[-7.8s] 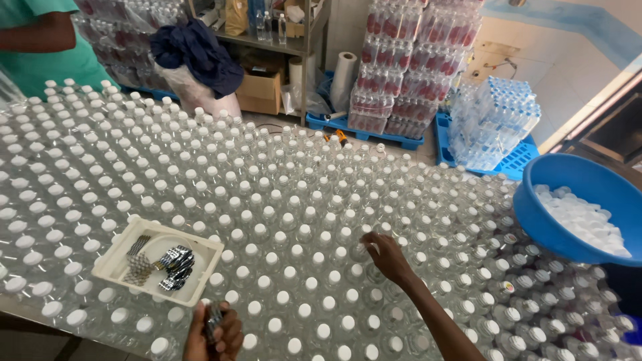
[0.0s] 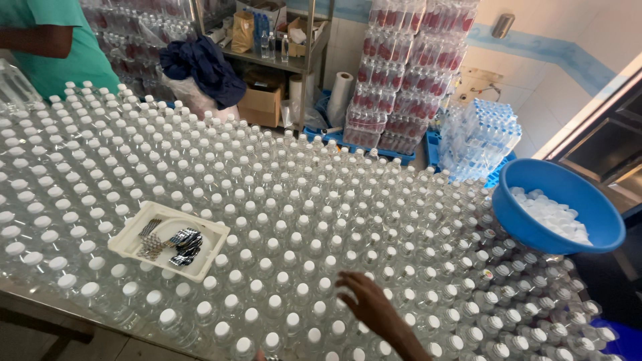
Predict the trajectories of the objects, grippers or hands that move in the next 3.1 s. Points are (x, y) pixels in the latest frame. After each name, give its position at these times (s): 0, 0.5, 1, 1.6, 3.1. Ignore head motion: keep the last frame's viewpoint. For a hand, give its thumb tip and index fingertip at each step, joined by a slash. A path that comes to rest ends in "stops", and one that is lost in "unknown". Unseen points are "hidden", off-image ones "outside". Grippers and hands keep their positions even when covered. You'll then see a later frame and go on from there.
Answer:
stack of patterned cap seal sleeves: hidden hidden hidden outside (297, 360)
single clear cap seal sleeve: hidden hidden (325, 336) (345, 300) hidden
right hand: (338, 306)/(335, 295) (320, 358)/(321, 345) (330, 335)/(330, 327) (344, 310)/(341, 300) (337, 319)/(341, 307)

